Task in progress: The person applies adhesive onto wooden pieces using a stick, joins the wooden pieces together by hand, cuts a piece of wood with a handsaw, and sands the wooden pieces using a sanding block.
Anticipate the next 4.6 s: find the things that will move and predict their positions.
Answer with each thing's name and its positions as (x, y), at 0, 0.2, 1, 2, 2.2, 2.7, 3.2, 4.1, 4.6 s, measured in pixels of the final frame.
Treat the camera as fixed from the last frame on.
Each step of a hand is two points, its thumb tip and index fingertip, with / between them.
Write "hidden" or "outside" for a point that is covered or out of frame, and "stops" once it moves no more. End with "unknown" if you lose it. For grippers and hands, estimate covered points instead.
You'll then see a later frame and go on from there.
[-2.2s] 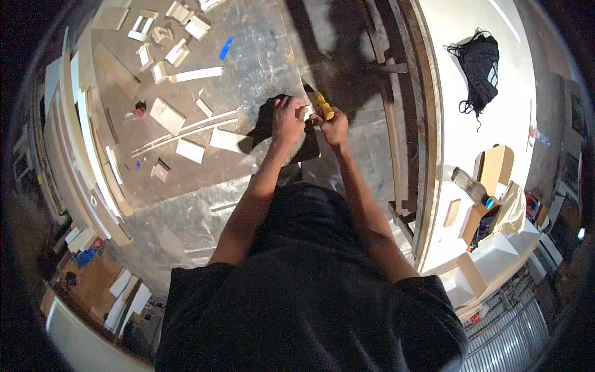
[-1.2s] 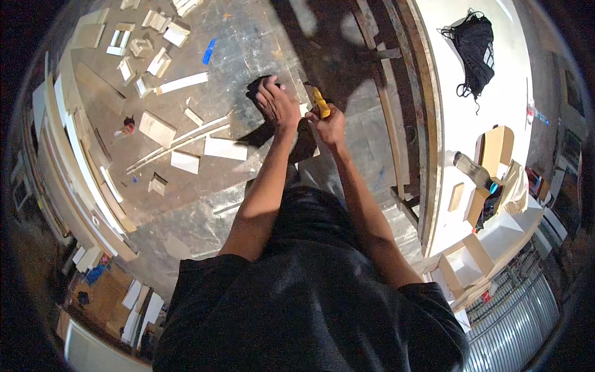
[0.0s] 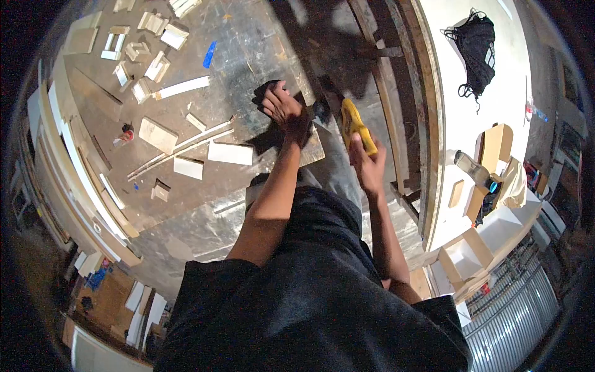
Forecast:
handsaw with yellow handle: (342, 112) (329, 114) (316, 112) (318, 118) (319, 129) (318, 117) (319, 116) (331, 137) (336, 141)
left hand: (288, 95)/(282, 84) (289, 97)/(283, 84) (290, 96)/(282, 84) (293, 89)/(285, 82) (293, 89)/(285, 82) (299, 91)/(285, 86) (291, 95)/(286, 85) (295, 95)/(290, 92) (300, 101)/(294, 95)
right hand: (355, 135)/(351, 141) (350, 156)/(348, 160) (328, 135)/(332, 145) (321, 154)/(328, 158) (327, 166)/(334, 175) (324, 157)/(330, 157) (327, 145)/(331, 150) (339, 178)/(339, 177) (343, 185)/(347, 189)

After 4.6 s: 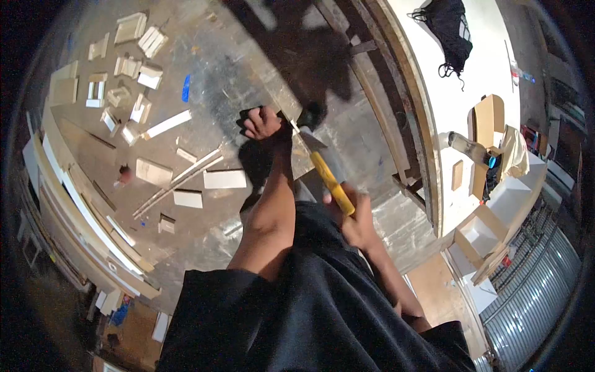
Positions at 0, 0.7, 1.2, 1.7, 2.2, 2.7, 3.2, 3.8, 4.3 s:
handsaw with yellow handle: (314, 154) (313, 151) (308, 147) (310, 145) (328, 153) (344, 135) (294, 142) (264, 155) (252, 152)
small wooden piece: (293, 126) (293, 126) (294, 126) (296, 126) (289, 131) (274, 139) (232, 190) (174, 253) (170, 259)
left hand: (279, 118)/(272, 114) (278, 117)/(271, 115) (281, 119)/(274, 116) (277, 118)/(273, 119) (271, 115)/(268, 114) (276, 149)/(265, 133) (243, 196)/(228, 187) (182, 260)/(173, 250) (174, 263)/(168, 255)
right hand: (328, 197)/(334, 198) (324, 191)/(329, 193) (320, 182)/(324, 182) (320, 185)/(324, 176) (345, 189)/(346, 196) (359, 167)/(362, 176) (360, 195)/(351, 197) (298, 194)/(293, 189) (289, 196)/(304, 199)

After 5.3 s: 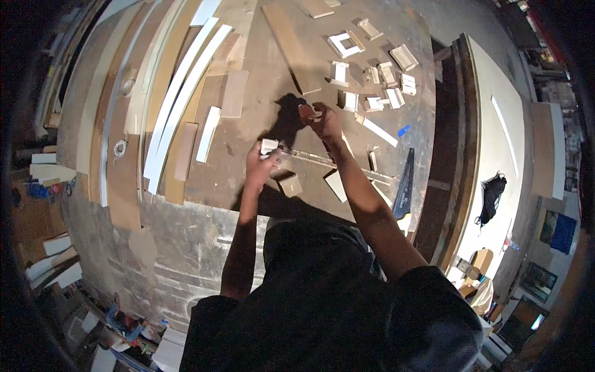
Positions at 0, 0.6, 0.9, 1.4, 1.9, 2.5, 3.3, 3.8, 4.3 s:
small wooden piece: (270, 146) (278, 123) (304, 151) (291, 163) (297, 176) (302, 182) (358, 207) (342, 212) (350, 235)
rectangular wooden sanding block: (334, 140) (334, 140) (334, 140) (334, 140) (334, 140) (333, 137) (374, 209) (403, 215) (380, 211)
left hand: (281, 150)/(275, 146) (273, 114)/(284, 112) (300, 140)/(312, 148) (295, 168)/(297, 163) (298, 170)/(302, 167) (298, 173)/(320, 168) (358, 211)/(345, 214) (354, 217)/(341, 211) (355, 240)/(354, 230)
right hand: (303, 117)/(314, 105) (317, 113)/(323, 102) (323, 145)/(320, 140) (346, 165)/(357, 154) (346, 195)/(355, 179) (332, 143)/(343, 132) (377, 250)/(382, 189) (387, 251)/(416, 194) (370, 248)/(399, 204)

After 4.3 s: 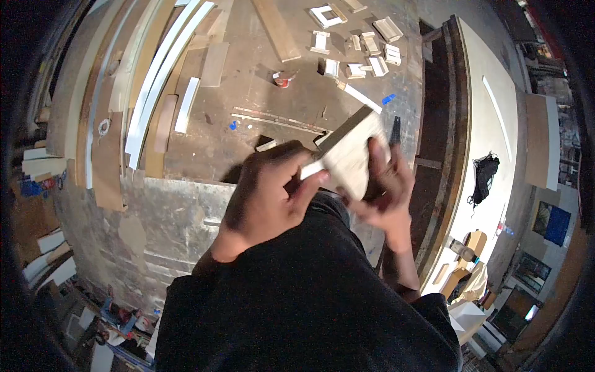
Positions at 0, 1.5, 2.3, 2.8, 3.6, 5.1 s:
small wooden piece: (311, 168) (318, 150) hidden hidden (295, 100) (303, 134)
rectangular wooden sanding block: (353, 153) (342, 160) (331, 118) (329, 117) (333, 140) (338, 142)
left hand: (319, 174)/(316, 161) (328, 161)/(320, 121) (297, 126)/(317, 110) (296, 111)/(312, 96) (299, 110)/(303, 94) (308, 130)/(322, 117)
right hand: (342, 193)/(371, 133) (334, 200)/(352, 138) (314, 174)/(342, 105) (305, 176)/(334, 103) (309, 175)/(332, 116) (331, 181)/(345, 125)

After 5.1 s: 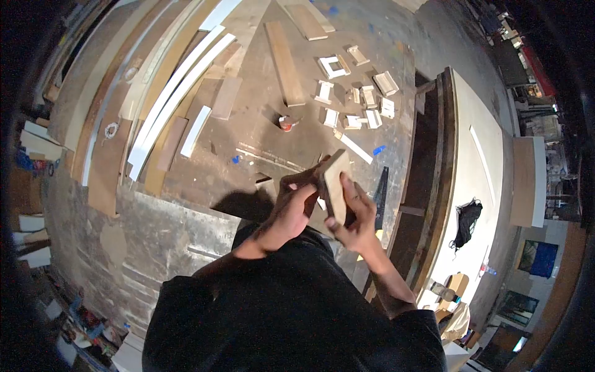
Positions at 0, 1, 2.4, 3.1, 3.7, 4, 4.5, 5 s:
small wooden piece: (310, 177) (314, 186) (311, 209) (311, 205) (306, 192) (304, 197) (300, 195) (293, 177)
rectangular wooden sanding block: (334, 186) (349, 195) (343, 194) (340, 196) (332, 203) (329, 213) (342, 210) (335, 203)
left hand: (315, 173)/(326, 164) (300, 186)/(299, 175) (314, 207)/(316, 193) (309, 205)/(312, 192) (296, 193)/(299, 183) (295, 198)/(298, 190) (296, 201)/(295, 184) (290, 184)/(285, 161)
right hand: (328, 217)/(344, 173) (331, 219)/(362, 177) (322, 225)/(352, 185) (313, 226)/(346, 185) (308, 229)/(336, 195) (305, 238)/(330, 208) (322, 241)/(344, 196) (330, 241)/(342, 201)

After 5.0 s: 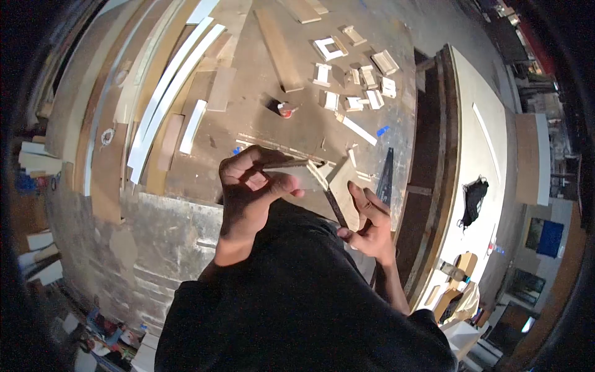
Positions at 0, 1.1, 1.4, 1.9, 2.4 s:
small wooden piece: (297, 173) (304, 180) (294, 168) (296, 178) (319, 199)
rectangular wooden sanding block: (343, 193) (355, 178) (365, 184) (335, 196) (384, 177)
left hand: (295, 182)/(287, 156) (305, 180)/(299, 162) (287, 171)/(281, 154) (293, 186)/(289, 170) (302, 195)/(309, 198)
right hand: (340, 233)/(350, 191) (325, 216)/(360, 166) (337, 218)/(371, 177) (322, 231)/(347, 193) (354, 202)/(390, 171)

